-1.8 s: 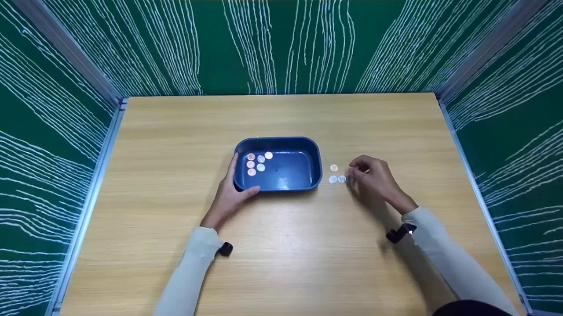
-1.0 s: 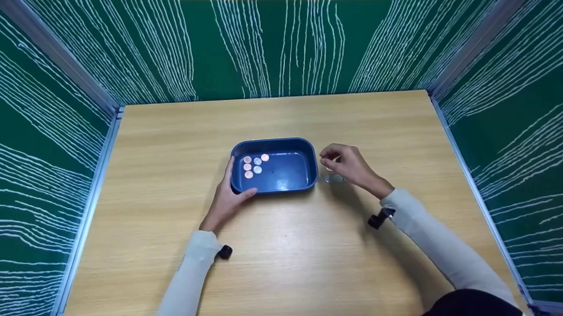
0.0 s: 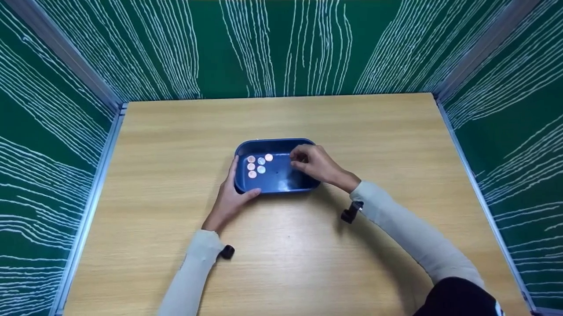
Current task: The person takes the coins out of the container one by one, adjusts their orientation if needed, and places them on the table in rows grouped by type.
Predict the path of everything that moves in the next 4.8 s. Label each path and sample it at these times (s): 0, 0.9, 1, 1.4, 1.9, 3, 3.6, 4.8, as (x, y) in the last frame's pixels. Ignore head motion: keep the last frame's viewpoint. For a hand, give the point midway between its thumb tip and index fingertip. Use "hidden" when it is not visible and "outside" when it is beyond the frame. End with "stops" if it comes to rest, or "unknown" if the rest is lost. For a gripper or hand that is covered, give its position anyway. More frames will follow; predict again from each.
silver coin: (261, 169) (261, 169) (261, 169) (261, 169) (260, 169) (266, 164) (287, 163) (323, 164)
right hand: (302, 160) (279, 167) (277, 169) (274, 169) (272, 168) (275, 166) (298, 160) (335, 163)

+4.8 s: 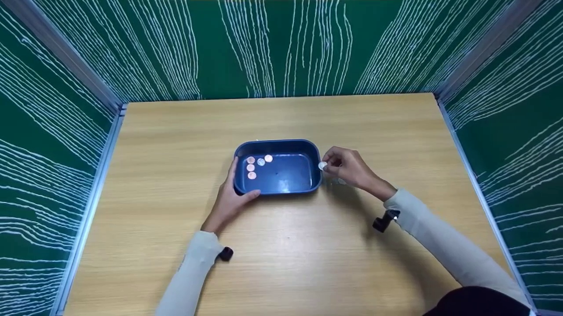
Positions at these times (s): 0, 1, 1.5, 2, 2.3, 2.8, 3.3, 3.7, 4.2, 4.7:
silver coin: (323, 165) (356, 178) (361, 179) stops
right hand: (335, 164) (369, 176) (374, 178) (373, 178) (371, 170) (346, 159) (329, 156) (316, 154) (299, 154) (288, 157)

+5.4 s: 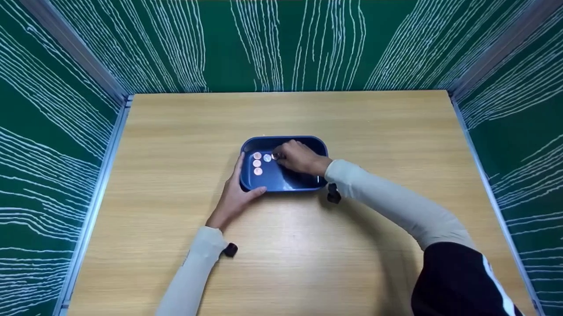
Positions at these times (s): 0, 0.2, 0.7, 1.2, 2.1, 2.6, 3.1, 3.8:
copper coin: (275, 156) (276, 162) (286, 160) (296, 159) (325, 155) (340, 162) (350, 169) (350, 170)
right hand: (286, 158) (289, 160) (293, 161) (306, 157) (336, 154) (352, 160) (361, 166) (364, 169)

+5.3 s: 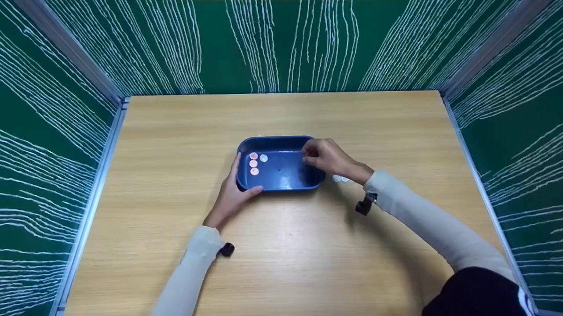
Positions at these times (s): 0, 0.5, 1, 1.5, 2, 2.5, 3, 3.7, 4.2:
copper coin: (254, 171) (254, 171) (254, 171) (255, 171) (258, 170) (266, 169) (268, 169) (284, 166) (298, 164)
right hand: (314, 156) (296, 155) (277, 165) (264, 171) (268, 172) (277, 168) (279, 167) (294, 164) (308, 162)

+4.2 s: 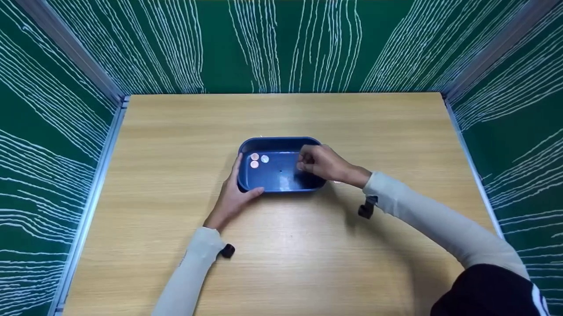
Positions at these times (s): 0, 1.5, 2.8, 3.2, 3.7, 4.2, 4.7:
copper coin: (300, 166) (345, 164) (356, 170) stops
right hand: (310, 164) (357, 162) (368, 170) (366, 163) (346, 152) (324, 150) (306, 152)

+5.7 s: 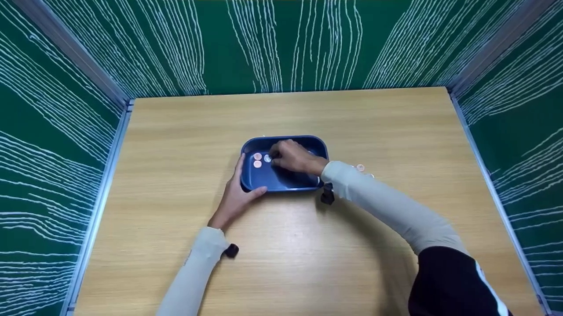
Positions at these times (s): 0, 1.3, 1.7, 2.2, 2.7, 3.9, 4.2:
silver coin: (267, 158) (270, 163) (279, 163) (291, 163) (301, 155) (350, 149) (359, 159)
right hand: (281, 158) (281, 164) (288, 165) (301, 160) (312, 153) (362, 147) (371, 157)

